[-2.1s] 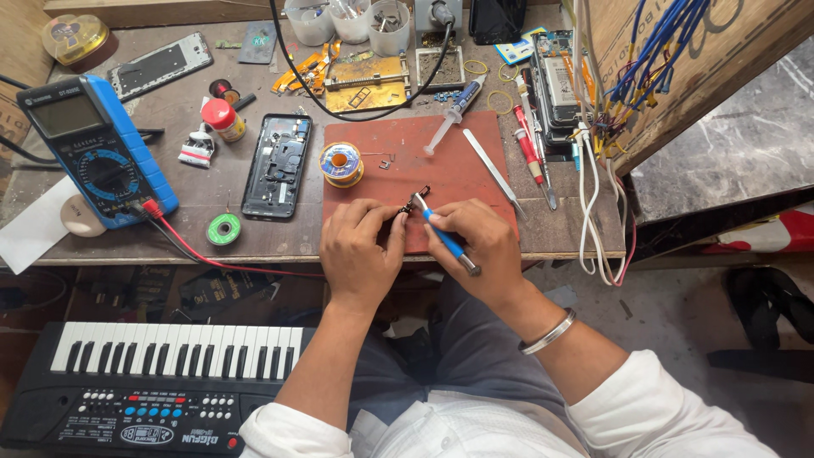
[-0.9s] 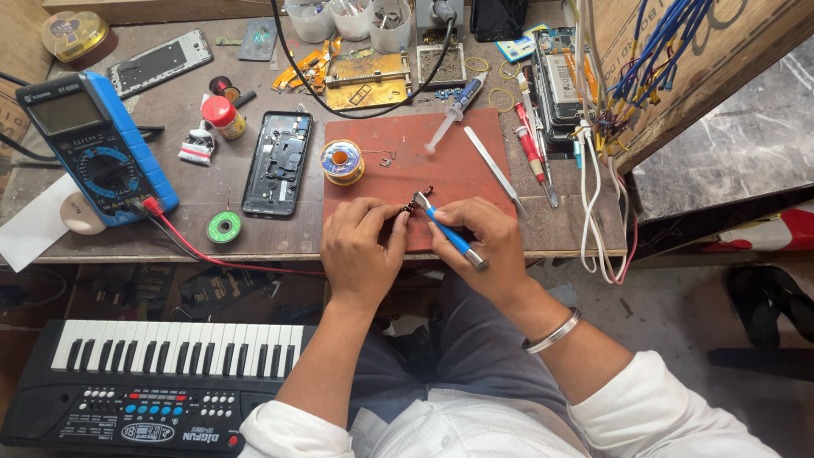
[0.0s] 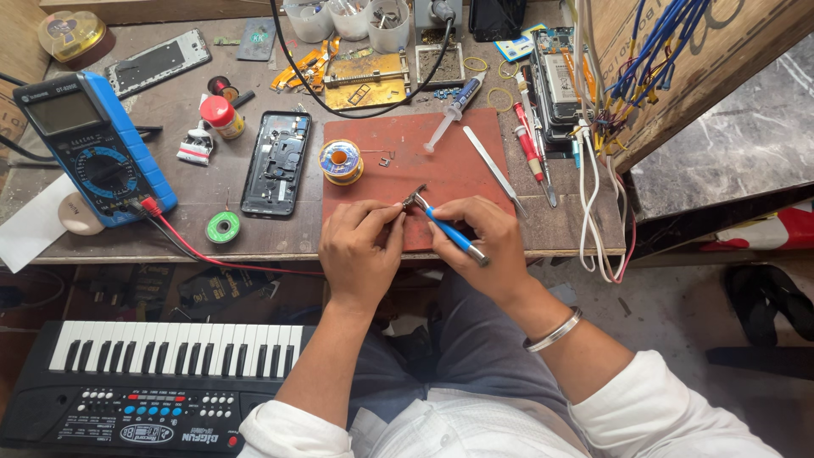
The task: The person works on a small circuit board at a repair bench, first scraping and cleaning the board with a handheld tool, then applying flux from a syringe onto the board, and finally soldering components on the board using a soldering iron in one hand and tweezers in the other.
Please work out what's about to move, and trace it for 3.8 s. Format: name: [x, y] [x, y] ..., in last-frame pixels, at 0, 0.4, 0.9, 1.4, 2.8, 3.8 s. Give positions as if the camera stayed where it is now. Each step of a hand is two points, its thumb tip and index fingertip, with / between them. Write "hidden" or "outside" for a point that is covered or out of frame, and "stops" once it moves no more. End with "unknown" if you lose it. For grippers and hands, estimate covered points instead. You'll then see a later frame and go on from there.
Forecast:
small circuit board: [412, 198] [412, 198] [410, 198] [410, 196] [423, 219] [419, 221]
blue-handled scraper knife: [452, 232] [450, 232] [457, 226] [451, 230] [486, 207] [465, 218]
right hand: [435, 228]/[441, 213] [436, 230]/[440, 214] [438, 220]/[443, 209] [434, 225]/[439, 213] [463, 196]/[461, 182] [438, 223]/[439, 200]

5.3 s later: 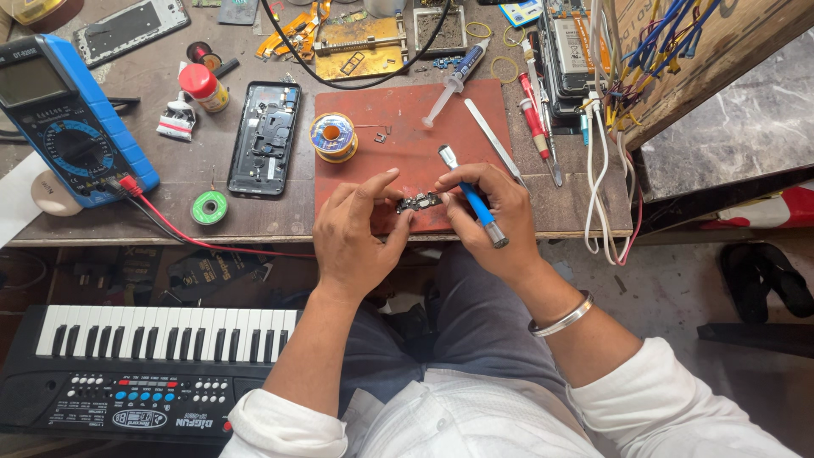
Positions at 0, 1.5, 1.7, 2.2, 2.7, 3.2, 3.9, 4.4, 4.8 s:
blue-handled scraper knife: [473, 198] [513, 116] [519, 113] stops
flux syringe: [454, 84] [454, 84] [454, 84] [444, 100] [498, 80] [492, 152] [484, 157] [505, 140] [531, 49]
right hand: [450, 197]/[448, 182] [504, 137]/[523, 107] [498, 128]/[513, 98] [450, 94]/[435, 85] [493, 88]/[488, 63] [486, 164]/[588, 101] [479, 171]/[558, 117] [501, 151]/[590, 110] [505, 56]/[543, 35]

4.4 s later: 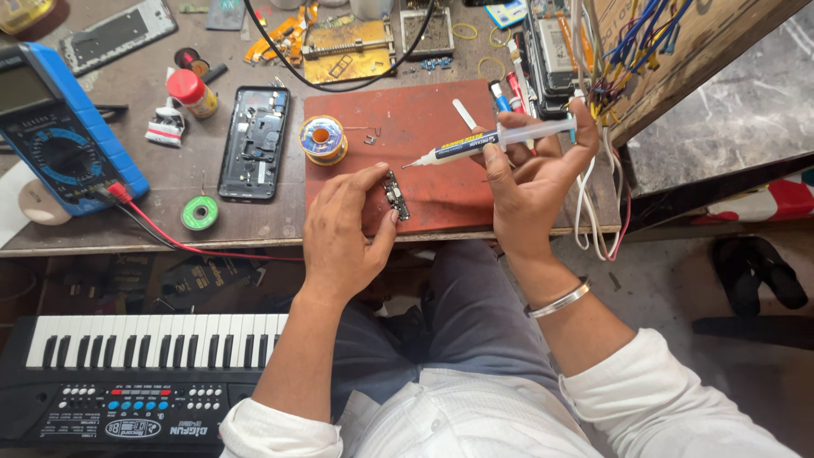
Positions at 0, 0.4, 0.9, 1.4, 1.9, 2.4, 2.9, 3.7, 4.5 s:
flux syringe: [493, 139] [515, 49] outside [495, 39] [517, 139] [476, 177] [493, 166] [490, 162] [478, 155]
left hand: [392, 215]/[382, 166] [387, 203]/[383, 179] [388, 205]/[383, 182] [390, 204]/[384, 180] [389, 206]/[383, 177] [392, 207]/[385, 197] [372, 193]/[367, 189] [325, 185]/[309, 169] [405, 219]/[377, 165]
right hand: [490, 150]/[577, 107] [492, 57]/[528, 35] outside [476, 48]/[499, 16] [515, 150]/[556, 105] [465, 191]/[508, 135] [485, 178]/[527, 131] [485, 176]/[571, 115] [467, 172]/[553, 118]

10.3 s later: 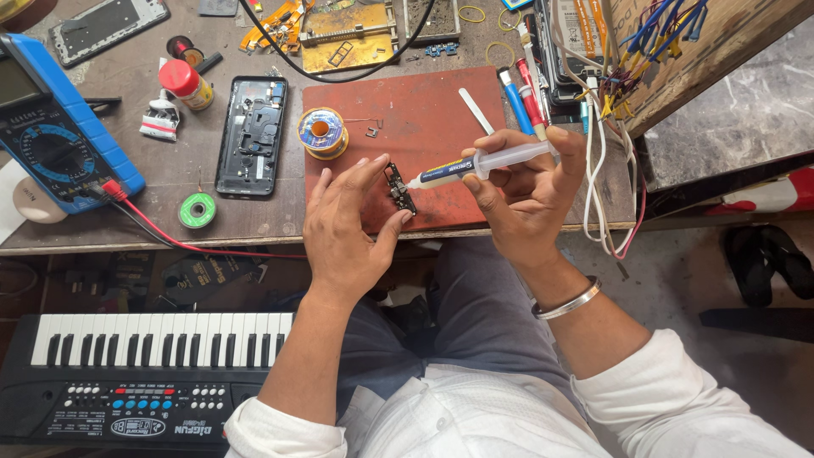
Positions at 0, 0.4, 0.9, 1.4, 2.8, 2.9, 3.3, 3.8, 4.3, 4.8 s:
flux syringe: [480, 163] [479, 165] [479, 166] [480, 167] [508, 141] [511, 139] [513, 139] [499, 136] [473, 98] [431, 94]
left hand: [408, 216]/[382, 160] [408, 216]/[382, 160] [408, 215]/[382, 160] [408, 215]/[382, 160] [407, 215]/[381, 161] [406, 214]/[381, 160] [403, 210]/[380, 161] [378, 205]/[377, 158] [395, 204]/[375, 160] [397, 205]/[379, 160]
right hand: [469, 179]/[543, 132] [468, 182]/[542, 135] [470, 182]/[543, 136] [470, 182]/[543, 136] [499, 155]/[599, 111] [502, 152]/[601, 106] [504, 152]/[598, 101] [484, 157]/[511, 136] [457, 129]/[458, 102] [444, 116]/[405, 86]

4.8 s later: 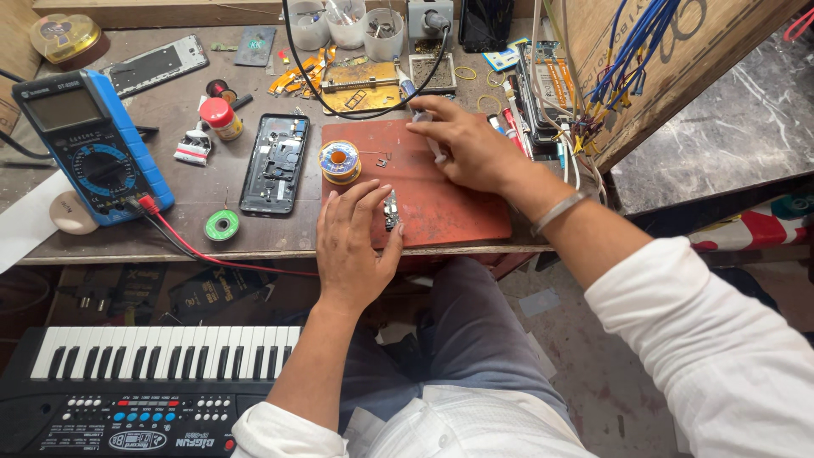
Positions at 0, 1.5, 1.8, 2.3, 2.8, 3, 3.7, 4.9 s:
flux syringe: [430, 135] [413, 124] stops
corded soldering iron: [436, 22] [434, 22] [453, 26] [467, 75] [463, 63] [459, 66] [466, 58] [466, 49]
left hand: [399, 228]/[385, 187] [391, 226]/[376, 190] [385, 224]/[374, 191] stops
right hand: [440, 154]/[407, 127] [402, 25]/[419, 1] [427, 19]/[431, 7] [448, 76]/[449, 54] [447, 64]/[448, 51] [444, 70]/[445, 52] [445, 52]/[458, 53] [456, 35]/[466, 47]

